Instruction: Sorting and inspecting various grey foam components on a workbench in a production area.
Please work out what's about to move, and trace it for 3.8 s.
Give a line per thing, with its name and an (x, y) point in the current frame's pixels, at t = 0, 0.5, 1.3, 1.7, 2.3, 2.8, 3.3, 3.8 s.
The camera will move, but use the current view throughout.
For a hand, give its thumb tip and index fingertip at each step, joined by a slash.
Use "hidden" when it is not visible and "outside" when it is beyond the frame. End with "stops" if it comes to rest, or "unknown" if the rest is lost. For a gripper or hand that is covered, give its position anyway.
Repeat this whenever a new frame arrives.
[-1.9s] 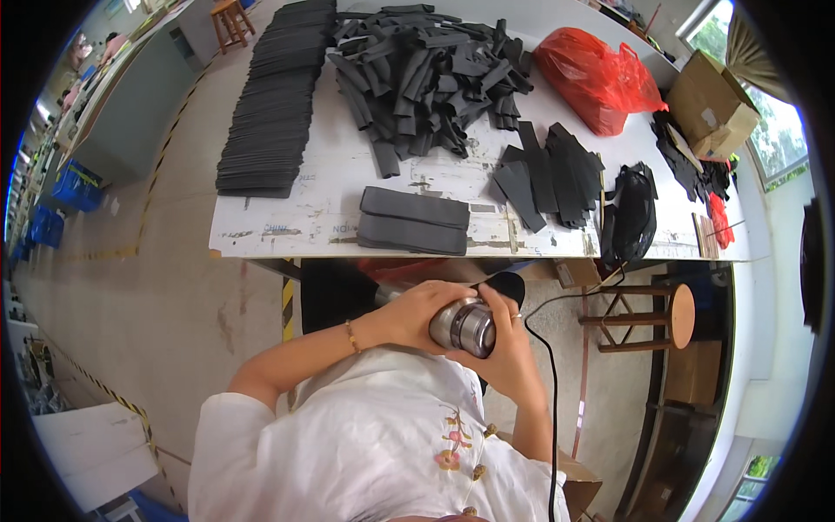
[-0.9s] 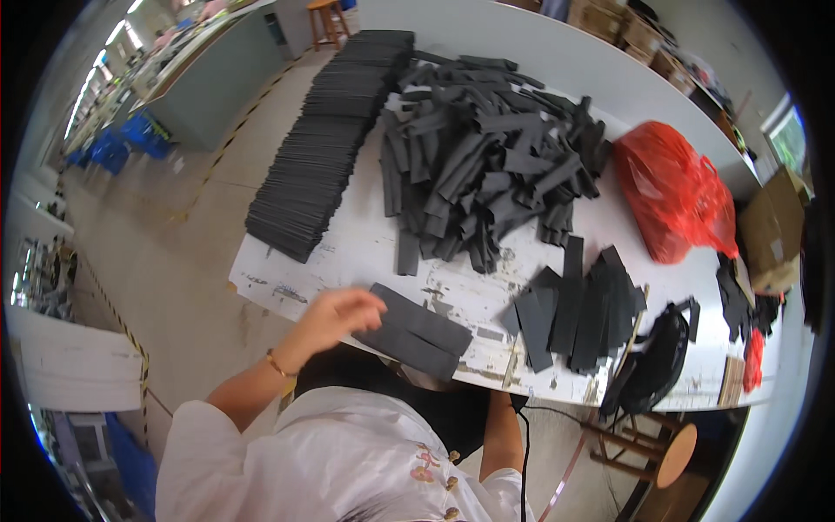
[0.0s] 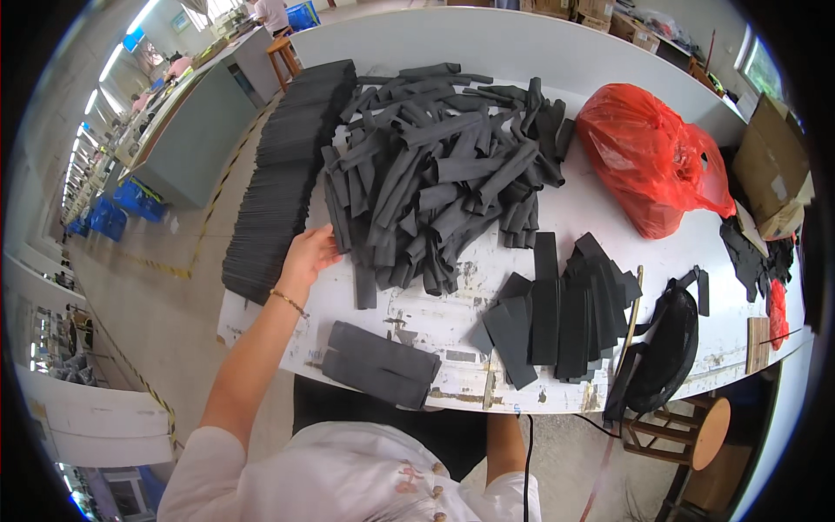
grey fabric sleeve: (338, 215) (334, 238) (325, 278) (332, 280) (343, 280) (343, 283) (327, 288) (314, 296)
flat black insert strip: (509, 345) (509, 345) (509, 333) (510, 327) (468, 353) (374, 342) (373, 350) (366, 360)
left hand: (328, 225)/(333, 230) (334, 244)/(341, 244) (334, 284)/(346, 280) (340, 285)/(352, 282) (348, 286)/(360, 281) (347, 289)/(360, 282) (340, 310)/(346, 287) (331, 301)/(356, 303)
right hand: (461, 358)/(471, 342) (484, 362)/(498, 350) (514, 358)/(520, 349) (514, 350)/(517, 346) (461, 361)/(480, 349) (393, 354)/(387, 339) (381, 348)/(378, 322) (374, 364)/(375, 347)

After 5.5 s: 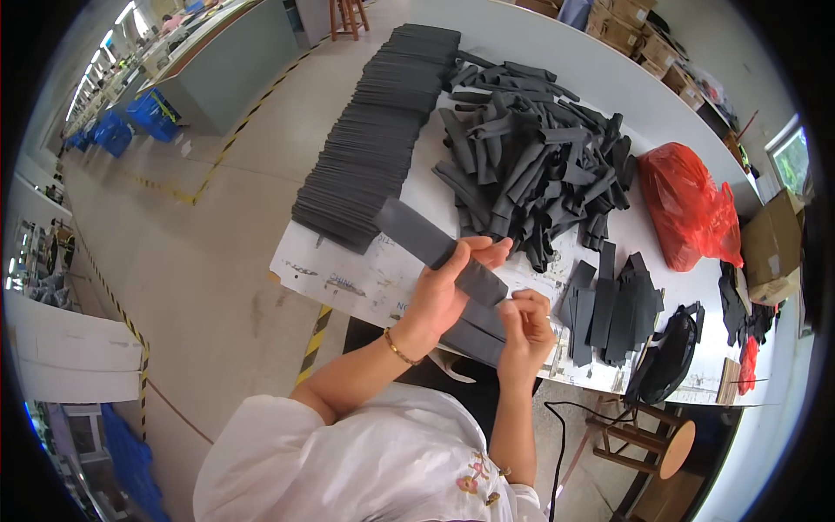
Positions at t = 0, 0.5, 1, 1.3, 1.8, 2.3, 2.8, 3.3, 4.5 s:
grey fabric sleeve: (438, 251) (480, 285) (482, 311) (495, 321) stops
grey fabric sleeve: hidden (471, 248) (471, 248) (471, 255) (444, 241) (513, 251) (488, 238) (491, 252) (453, 253)
flat black insert strip: hidden hidden (581, 319) (581, 319) (582, 319) (578, 319) (564, 333) (545, 315) (497, 315)
left hand: (466, 246)/(492, 246) (438, 244)/(449, 244) (446, 269)/(438, 258) (474, 235)/(458, 228) (438, 236)/(448, 237) (512, 253)/(519, 252) (491, 241)/(506, 234) (489, 252)/(504, 244) (501, 278)/(518, 285)
right hand: (506, 303)/(507, 305) (525, 303)/(525, 307) (527, 332)/(543, 328) (572, 332)/(579, 327) (592, 329)/(597, 328) (572, 329)/(586, 324) (529, 338)/(555, 327) (533, 317)/(543, 304) (495, 321)/(502, 313)

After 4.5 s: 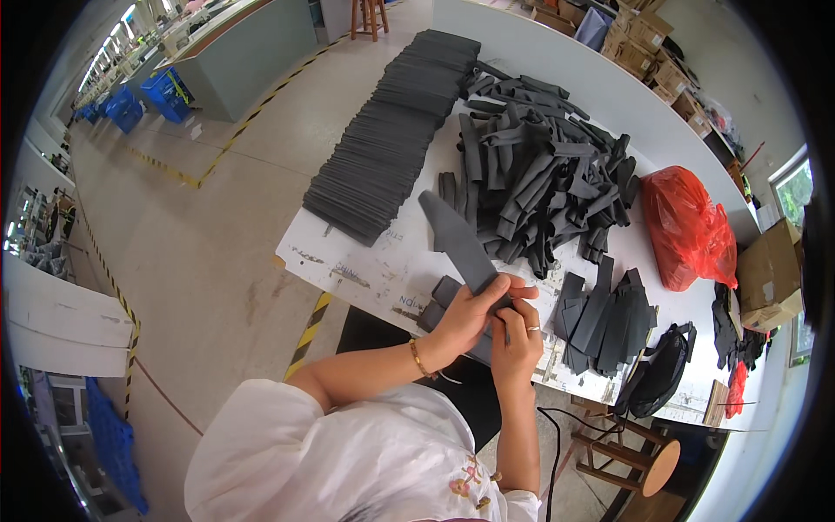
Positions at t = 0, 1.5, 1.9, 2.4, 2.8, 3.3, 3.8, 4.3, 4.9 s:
grey fabric sleeve: (447, 292) (447, 292) (447, 292) (447, 292) (447, 292) (482, 311) stops
grey fabric sleeve: (462, 248) (468, 256) (485, 277) (467, 338) stops
grey fabric sleeve: (446, 189) (446, 189) (446, 189) (446, 189) (446, 189) (446, 189) (446, 189) (446, 189) (447, 216)
left hand: (505, 277)/(521, 285) (478, 250)/(505, 245) (470, 244)/(493, 239) (439, 316)/(437, 297) (436, 308)/(433, 290) (442, 287)/(434, 283) (443, 282)/(433, 280) (418, 206)/(415, 204) (427, 222)/(420, 208)
right hand: (495, 319)/(503, 311) (522, 314)/(523, 310) (524, 307)/(515, 310) (500, 354)/(510, 356) (500, 351)/(511, 353) (518, 338)/(520, 349) (519, 337)/(524, 345) (572, 331)/(578, 331) (585, 319)/(587, 321)

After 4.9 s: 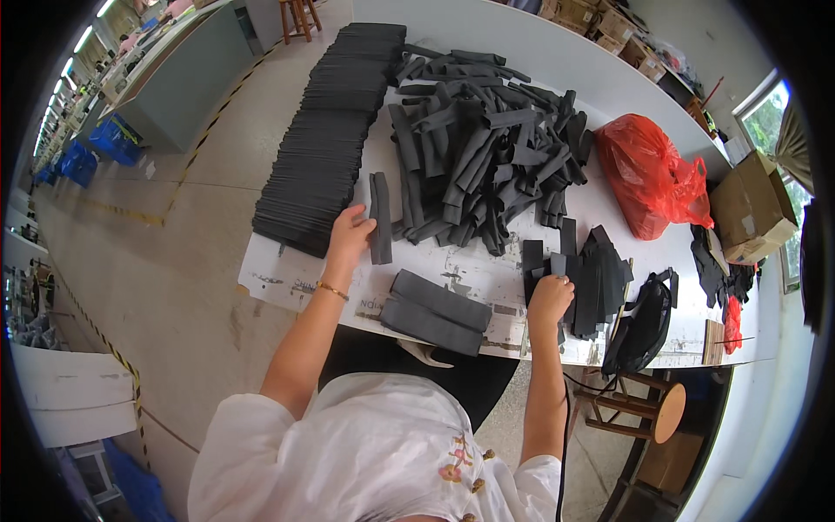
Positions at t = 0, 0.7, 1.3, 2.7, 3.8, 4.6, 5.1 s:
grey fabric sleeve: (380, 218) (430, 230) (443, 237) (422, 239) (401, 233) (409, 241) (403, 245)
flat black insert strip: (557, 270) (491, 301) (482, 287) (472, 283) hidden hidden hidden
left hand: (373, 220)/(366, 207) (432, 226)/(437, 227) (444, 236)/(446, 234) (464, 269)/(458, 242) (444, 238)/(454, 247) (445, 249)/(466, 257) (444, 257)/(465, 266)
right hand: (555, 284)/(558, 285) (483, 313)/(501, 296) (491, 298)/(495, 286) (463, 281)/(480, 260) (454, 300)/(457, 295) (457, 306)/(462, 301) (450, 300)/(450, 296)

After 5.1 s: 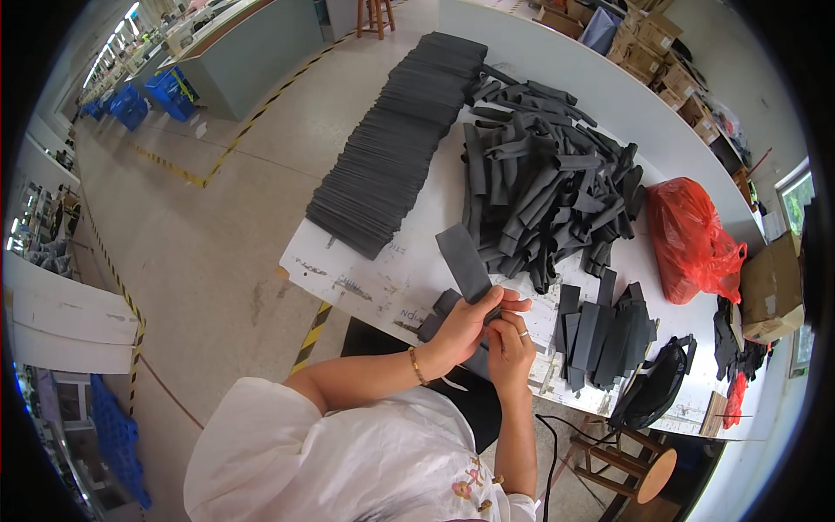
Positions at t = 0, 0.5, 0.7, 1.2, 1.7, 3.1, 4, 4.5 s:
grey fabric sleeve: (467, 268) (470, 271) (481, 282) (503, 326) (487, 325) stops
grey fabric sleeve: hidden (476, 221) (476, 221) (476, 221) (476, 221) (471, 247) (481, 262) (468, 264)
flat black insert strip: hidden hidden hidden (585, 334) (585, 334) (564, 322) (519, 323) (499, 331)
left hand: (498, 286)/(514, 299) (488, 267)/(512, 270) (498, 285)/(522, 287) (447, 275)/(452, 273) (459, 206)/(458, 208) (482, 245)/(479, 245) (502, 278)/(501, 251) (507, 288)/(519, 292)
right hand: (491, 327)/(494, 324) (509, 333)/(514, 333) (522, 319)/(518, 314) (535, 346)/(530, 353) (517, 348)/(517, 351) (546, 340)/(563, 345) (508, 324)/(524, 305) (488, 326)/(504, 315)

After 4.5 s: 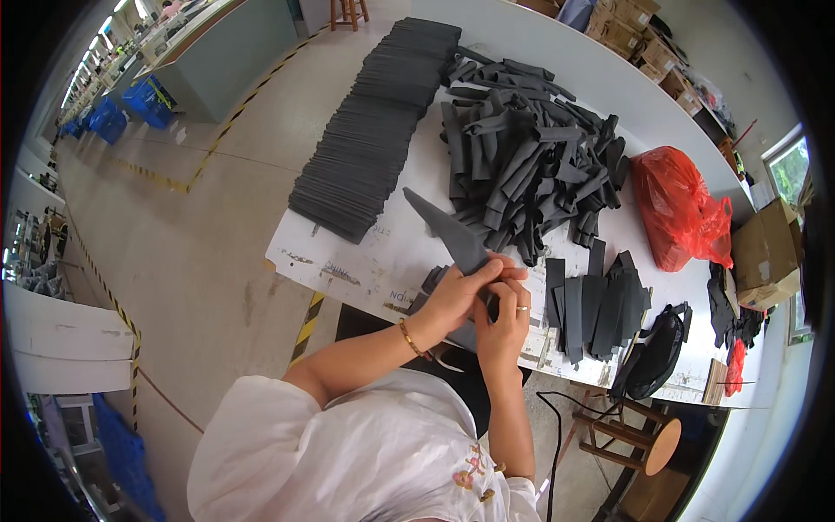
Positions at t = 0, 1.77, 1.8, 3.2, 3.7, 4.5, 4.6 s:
grey fabric sleeve: (455, 239) (450, 239) (451, 239) (477, 301) stops
flat black insert strip: hidden hidden hidden (575, 319) (575, 319) (572, 299) (573, 297)
left hand: (496, 260)/(509, 264) (468, 232)/(492, 229) (464, 228)/(489, 224) (448, 267)/(447, 260) (439, 255)/(438, 252) (445, 225)/(442, 225) (437, 226)/(433, 227)
right hand: (480, 302)/(496, 288) (496, 292)/(505, 296) (501, 294)/(509, 299) (521, 325)/(525, 323) (528, 322)/(531, 321) (565, 317)/(570, 316) (567, 314)/(570, 316)

